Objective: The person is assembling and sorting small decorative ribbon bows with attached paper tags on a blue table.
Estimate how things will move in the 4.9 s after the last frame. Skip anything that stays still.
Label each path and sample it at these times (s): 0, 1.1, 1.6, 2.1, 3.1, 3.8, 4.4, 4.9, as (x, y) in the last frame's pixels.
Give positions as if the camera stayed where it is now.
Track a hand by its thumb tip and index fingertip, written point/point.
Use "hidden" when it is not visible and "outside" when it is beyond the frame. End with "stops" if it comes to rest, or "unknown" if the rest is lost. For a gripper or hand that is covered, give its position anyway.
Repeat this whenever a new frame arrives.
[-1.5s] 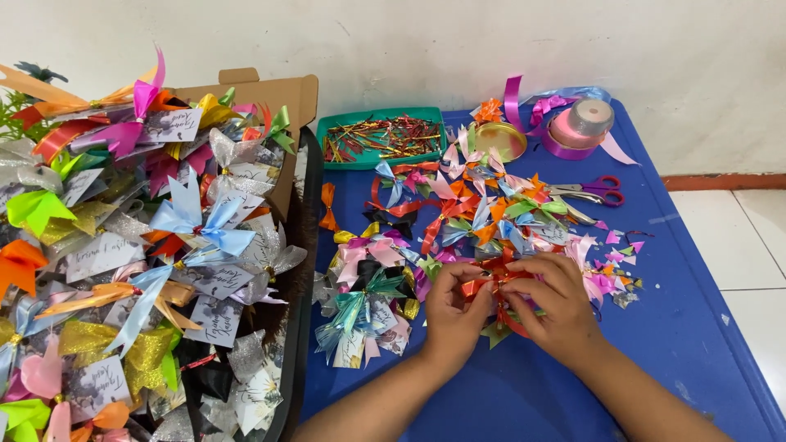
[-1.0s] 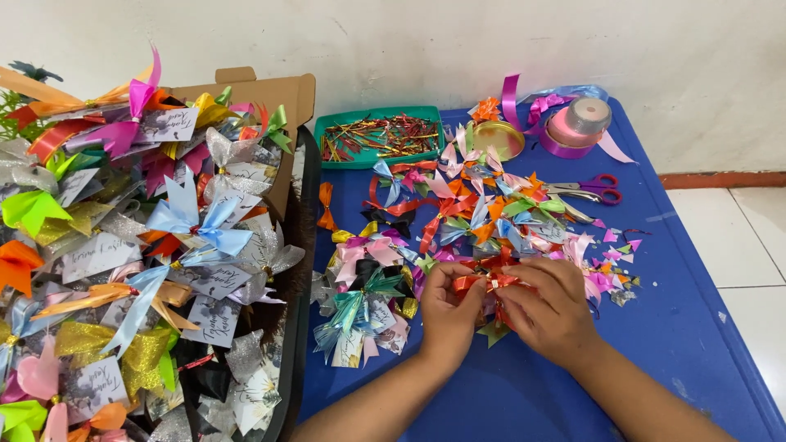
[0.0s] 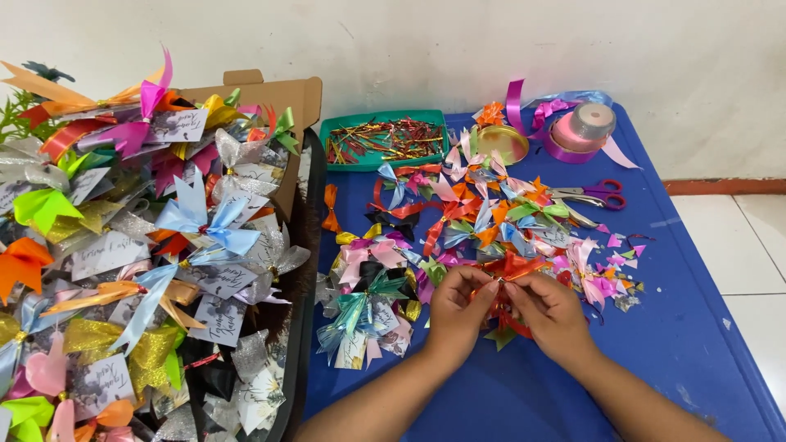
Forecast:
red ribbon bow with silver tie: (501, 280) (506, 287) (506, 283) (520, 302) (517, 314) stops
left hand: (492, 288)/(488, 281) (502, 292)/(491, 274) (494, 283)/(484, 271) (508, 303)/(497, 274) (518, 321)/(516, 301) (515, 316)/(511, 311) (511, 300)/(506, 305) (510, 300)/(506, 303)
right hand: (511, 293)/(503, 292) (533, 273)/(531, 256) (510, 297)/(511, 295) (535, 299)/(530, 291) (533, 309)/(528, 296) (528, 320)/(517, 313) (620, 243)/(614, 230) (575, 263)/(576, 259)

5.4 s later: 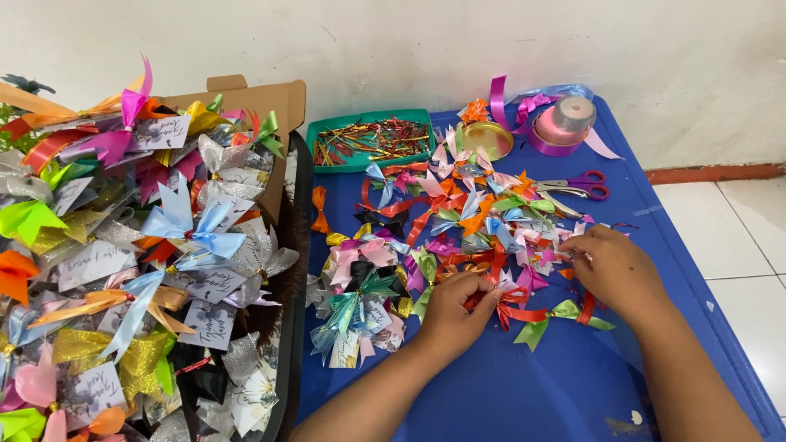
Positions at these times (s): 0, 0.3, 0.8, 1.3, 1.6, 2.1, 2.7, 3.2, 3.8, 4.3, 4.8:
red ribbon bow with silver tie: (502, 303) (502, 305) (502, 307) (503, 307) (502, 307) (502, 307) (500, 303) (501, 300) (500, 300) (487, 281) (490, 280)
printed paper tag: hidden hidden (559, 248) (550, 249) (569, 224) (563, 234) (528, 251) (495, 272) (489, 274) hidden hidden
light green ribbon bow: (549, 317) (544, 322) (533, 321) (514, 332) stops
red ribbon bow with gold tie: (586, 301) (580, 318) (573, 306) (572, 307) (572, 307) (572, 307) (562, 319) hidden hidden hidden (489, 327)
left hand: (498, 293)/(495, 297) (497, 295)/(494, 295) (498, 292)/(496, 297) (498, 291)/(497, 295) (501, 295)/(496, 300) (501, 295)/(496, 299) (499, 297)/(501, 299) (489, 287)/(492, 296) (486, 292)/(489, 298) (486, 277)/(467, 267) (491, 285)/(481, 267)
right hand: (580, 257)/(565, 253) (533, 285)/(558, 236) (536, 267)/(553, 236) (543, 268)/(556, 236) (580, 226)/(579, 215) (560, 242)/(565, 237) (535, 265)/(531, 251) (520, 279)/(510, 271) (514, 282)/(501, 274) (519, 279)/(511, 270) (519, 281)/(510, 273)

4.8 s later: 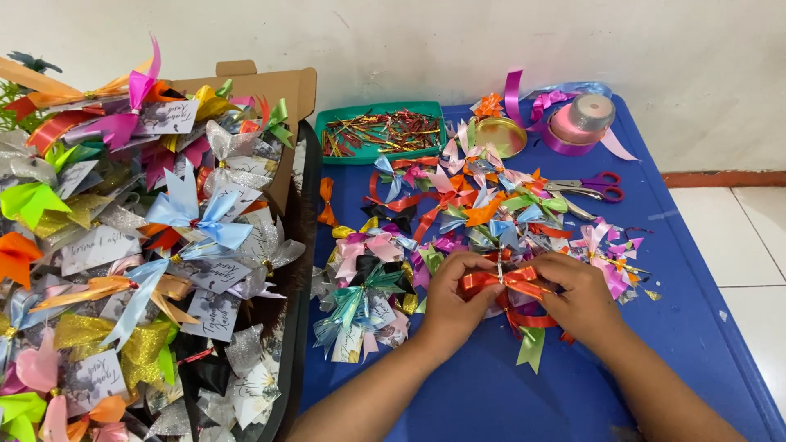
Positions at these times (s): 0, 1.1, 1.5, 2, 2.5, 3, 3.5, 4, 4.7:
red ribbon bow with silver tie: (500, 280) (498, 272) (509, 283) (511, 293) (499, 289) (495, 278) (493, 283) (490, 284) (494, 271)
printed paper tag: hidden (499, 298) (511, 305) (512, 306) (512, 308) (501, 306) (497, 313) (501, 313) (491, 307)
left hand: (501, 285)/(491, 266) (498, 278)/(493, 262) (508, 288)/(506, 274) (511, 296)/(513, 282) (504, 291)/(501, 278) (487, 280)/(479, 267) (488, 282)/(484, 268) (493, 281)/(490, 269) (499, 284)/(489, 261)
right hand: (529, 282)/(520, 273) (514, 298)/(513, 304) (543, 264)/(512, 258) (518, 283)/(514, 271) (513, 287)/(512, 279) (507, 299)/(501, 291) (503, 316)/(497, 296) (501, 300)/(496, 289) (510, 288)/(501, 271)

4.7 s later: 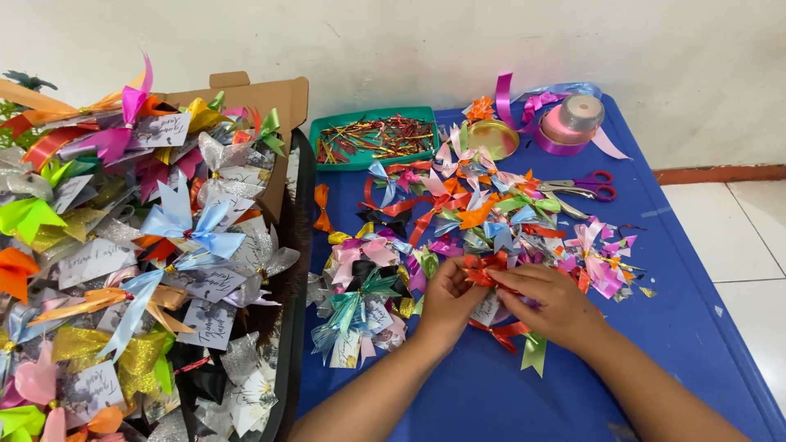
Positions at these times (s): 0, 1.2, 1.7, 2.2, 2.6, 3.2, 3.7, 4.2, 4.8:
red ribbon bow with silver tie: (486, 273) (493, 276) (490, 277) (494, 277) (498, 278) (493, 281) (502, 279) stops
printed paper tag: (485, 308) (492, 311) (490, 316) (489, 312) (497, 314) (494, 306) (499, 307) (501, 305) (508, 304)
left hand: (492, 285)/(482, 262) (496, 283)/(490, 275) (493, 283)/(486, 275) (494, 283)/(487, 275) (499, 284)/(489, 270) (498, 285)/(489, 271) (495, 288)/(498, 272) (493, 292)/(492, 272) (498, 295)/(492, 275)
right hand: (502, 289)/(492, 272) (507, 285)/(505, 273) (505, 290)/(496, 282) (501, 292)/(500, 274) (503, 292)/(505, 281) (502, 290)/(497, 283) (507, 292)/(503, 274) (512, 286)/(503, 269) (510, 285)/(500, 268)

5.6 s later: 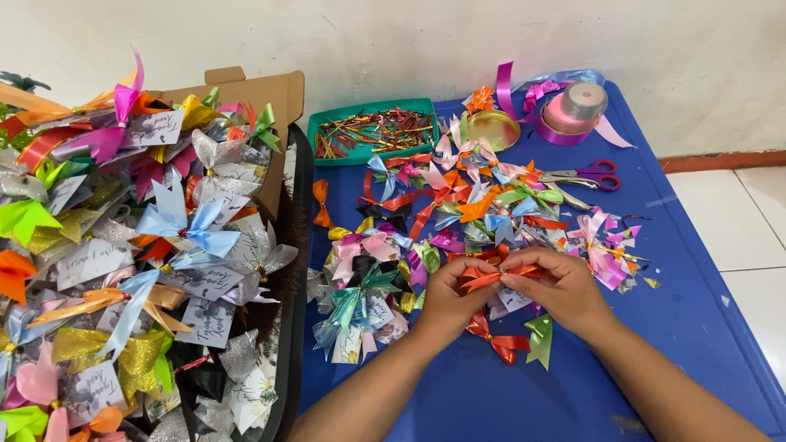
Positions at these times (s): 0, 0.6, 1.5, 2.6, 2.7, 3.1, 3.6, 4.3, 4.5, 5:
red ribbon bow with silver tie: (499, 276) (499, 279) (498, 281) (499, 268) stops
printed paper tag: (515, 298) (515, 300) (514, 303) (501, 291) (500, 291) (490, 286) (493, 292) (489, 290) (489, 293) (486, 303)
left hand: (501, 287)/(496, 270) (498, 287)/(498, 272) (501, 290)/(498, 275) (498, 280)/(488, 261) (496, 280)/(488, 260) (485, 268)/(474, 247) (488, 274)/(485, 259) (487, 275)/(477, 251) stops
right hand: (508, 281)/(503, 267) (509, 287)/(506, 274) (506, 286)/(504, 273) (509, 274)/(507, 250) (509, 273)/(506, 251) (510, 274)/(508, 264) (501, 281)/(499, 259) (510, 272)/(500, 263) (511, 270)/(499, 265) (509, 275)/(499, 273)

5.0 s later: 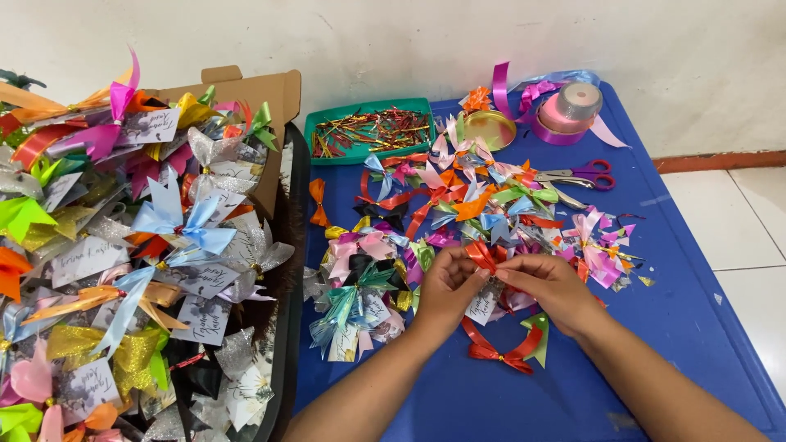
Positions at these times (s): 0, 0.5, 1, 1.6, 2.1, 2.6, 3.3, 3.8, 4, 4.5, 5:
red ribbon bow with silver tie: (490, 264) (487, 264) (485, 265) (484, 263) (483, 261) (484, 266) (481, 264) (476, 268) (481, 271) (493, 283) (497, 284)
printed paper tag: (481, 303) (478, 300) (477, 300) (478, 297) (477, 298) (479, 303) (481, 303) (485, 307) (488, 308) (499, 310) (512, 313)
left hand: (484, 274)/(473, 255) (483, 273)/(468, 253) (483, 272)/(463, 257) (482, 272)/(453, 252) (485, 274)/(456, 250) (486, 276)/(459, 249) (488, 276)/(462, 246) (488, 272)/(482, 259) (491, 276)/(485, 260) (496, 288)/(497, 278) (492, 293)/(495, 289)
right hand: (504, 276)/(494, 274) (497, 278)/(496, 265) (501, 274)/(492, 264) (499, 273)/(488, 259) (498, 277)/(488, 270) (508, 272)/(496, 269) (504, 275)/(496, 268) (504, 274)/(494, 268) (507, 270)/(498, 267) (511, 265)/(504, 268) (513, 265)/(505, 270)

